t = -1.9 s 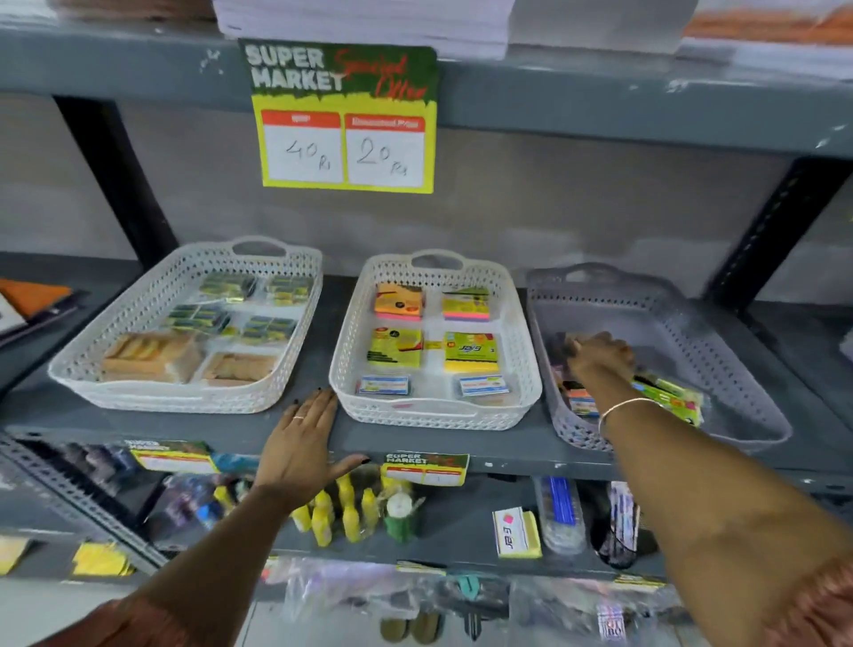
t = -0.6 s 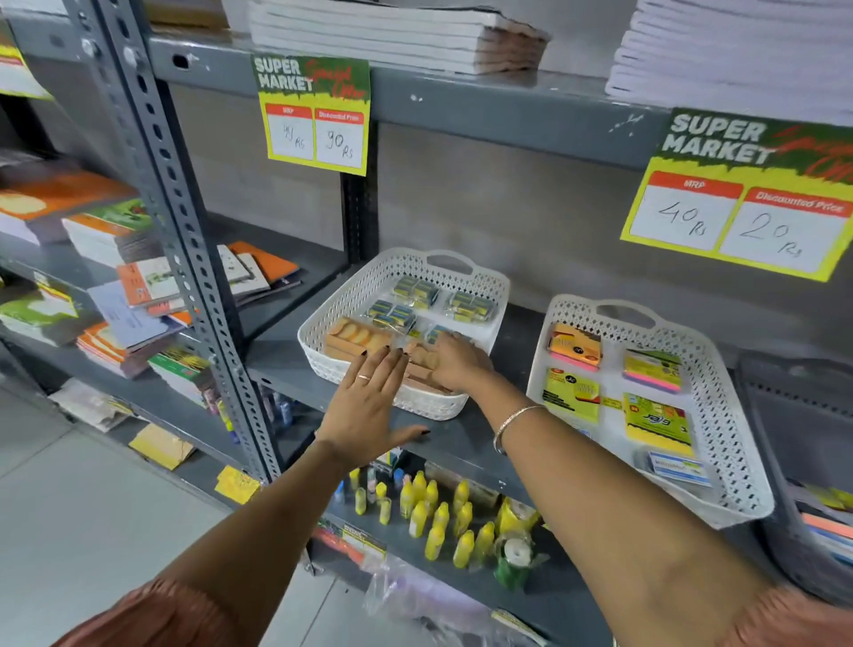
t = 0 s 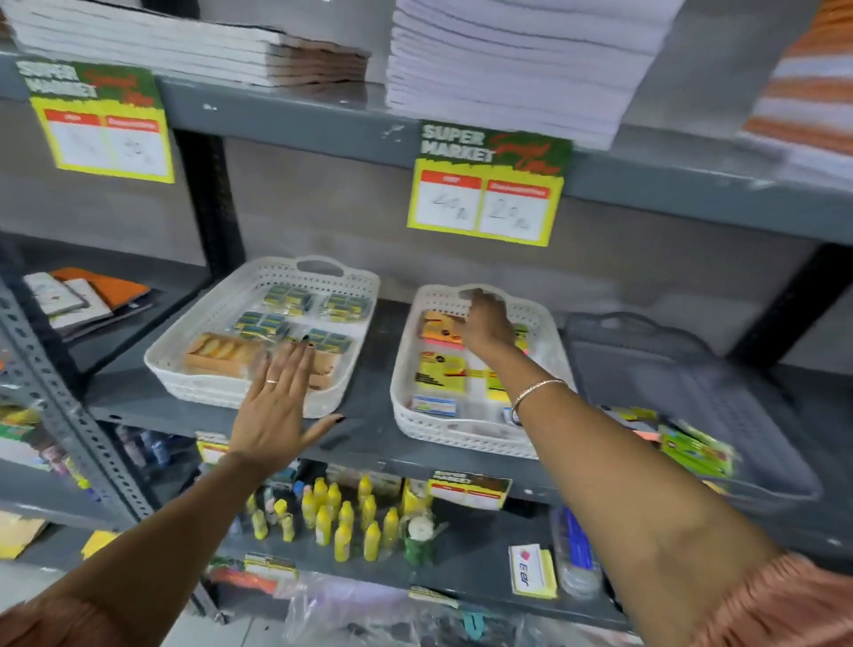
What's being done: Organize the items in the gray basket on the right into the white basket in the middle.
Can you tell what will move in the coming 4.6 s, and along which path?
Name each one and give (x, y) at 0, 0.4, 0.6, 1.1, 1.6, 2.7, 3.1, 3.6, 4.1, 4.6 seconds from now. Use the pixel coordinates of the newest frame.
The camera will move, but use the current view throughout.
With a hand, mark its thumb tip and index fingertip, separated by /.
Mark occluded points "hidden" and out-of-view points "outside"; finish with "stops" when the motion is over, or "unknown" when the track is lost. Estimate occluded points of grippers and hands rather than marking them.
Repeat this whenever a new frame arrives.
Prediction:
pink and white sticky note pack: (637, 423) (637, 423) (617, 425) (590, 312) (504, 369) (514, 378) stops
clear pin box with blue label: (625, 446) (625, 446) (625, 446) (625, 446) (625, 446) (610, 366) (513, 401) (536, 408) stops
green sticky note pack: (694, 452) (694, 452) (694, 452) (694, 452) (694, 452) (694, 452) (694, 452) (694, 452) (679, 445) (662, 436)
left hand: (345, 400)/(304, 351) (468, 423)/(434, 367) (469, 423)/(433, 371) (472, 429)/(437, 364) (470, 428)/(438, 365) (419, 461)/(376, 393) (408, 463)/(376, 400) stops
right hand: (457, 320)/(470, 296) (605, 404)/(627, 398) (607, 418)/(626, 413) (559, 313)/(609, 310) (488, 378)/(529, 368) (594, 374)/(606, 365) (517, 416)/(518, 388) (618, 391)/(623, 365) (671, 463)/(675, 427) (630, 440)/(649, 414)

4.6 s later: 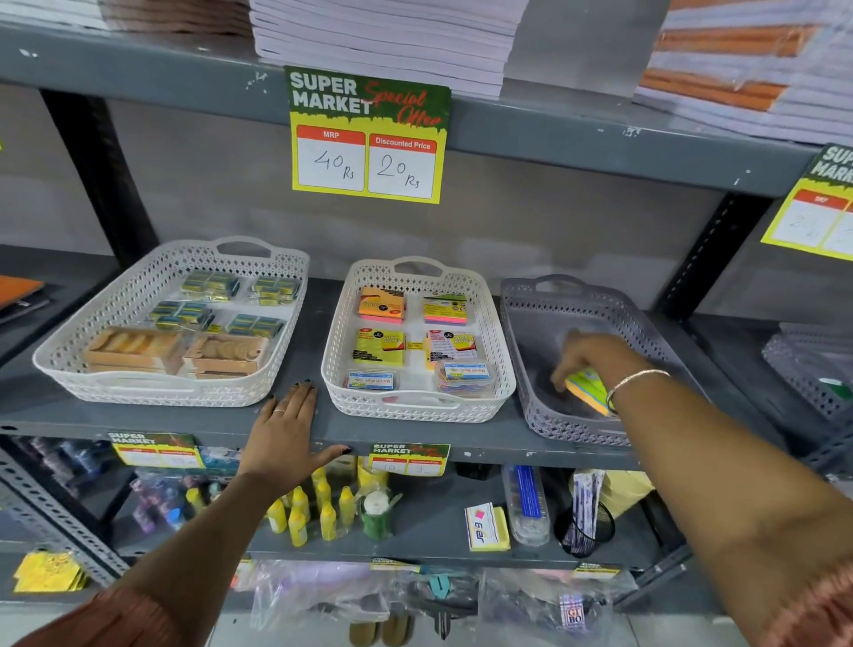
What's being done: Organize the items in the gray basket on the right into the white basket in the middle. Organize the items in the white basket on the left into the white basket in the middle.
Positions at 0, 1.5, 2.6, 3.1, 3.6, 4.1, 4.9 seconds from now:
green sticky note pack: (589, 388) (385, 341) stops
clear pin box with blue label: hidden (586, 396) (362, 361) (376, 372) stops
packet of green and blue clips: (617, 382) (617, 382) (617, 382) (617, 382) (595, 369) (578, 358) (234, 274)
left hand: (349, 442)/(310, 384) (349, 442)/(309, 391) (348, 441)/(309, 387) (352, 439)/(308, 378) (399, 415)/(361, 355) (399, 416)/(364, 348) (163, 395)/(130, 331)
right hand: (558, 395)/(576, 369) (604, 397)/(608, 379) (348, 379)/(357, 357) (386, 336)/(395, 318) (574, 379)/(602, 355) (561, 360)/(591, 350) (236, 301)/(260, 269)

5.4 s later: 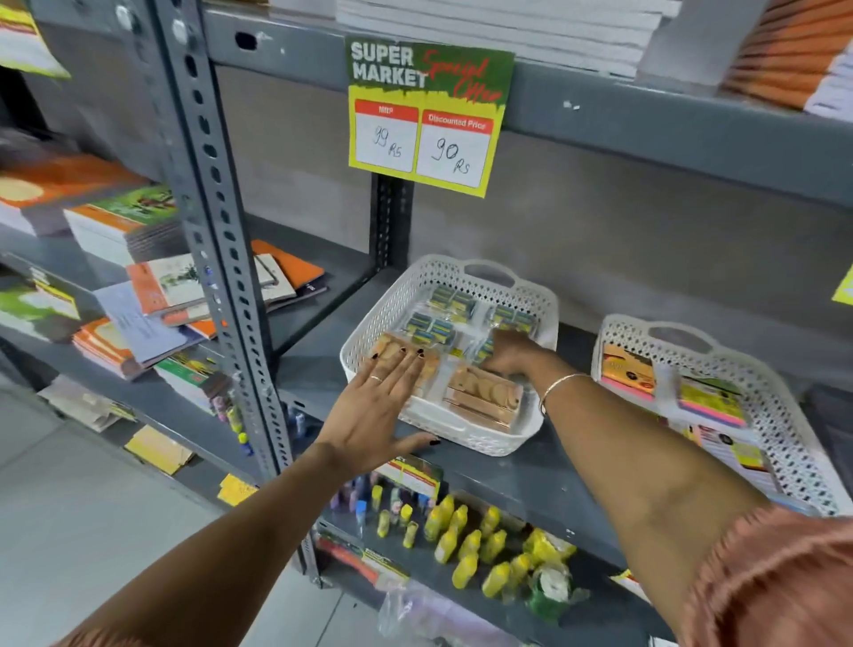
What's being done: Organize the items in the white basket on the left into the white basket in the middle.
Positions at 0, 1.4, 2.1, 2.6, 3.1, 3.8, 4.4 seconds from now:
pink and white sticky note pack: (728, 450) (728, 450) (728, 450) (717, 449) (711, 450) (756, 461) (756, 461)
clear pin box with blue label: (782, 515) (782, 515) (782, 515) (782, 515) (782, 515) (782, 515) (740, 504)
left hand: (437, 431)/(417, 352) (431, 335)/(430, 293) (459, 342)/(462, 293) (647, 435)/(647, 390) (625, 447)/(622, 406) (676, 434)/(662, 387) (633, 492)/(636, 455)
right hand: (475, 371)/(485, 351) (501, 369)/(506, 338) (522, 344)/(530, 307) (716, 476)/(712, 417) (710, 478)/(697, 419) (730, 434)/(732, 419) (724, 517)/(717, 494)

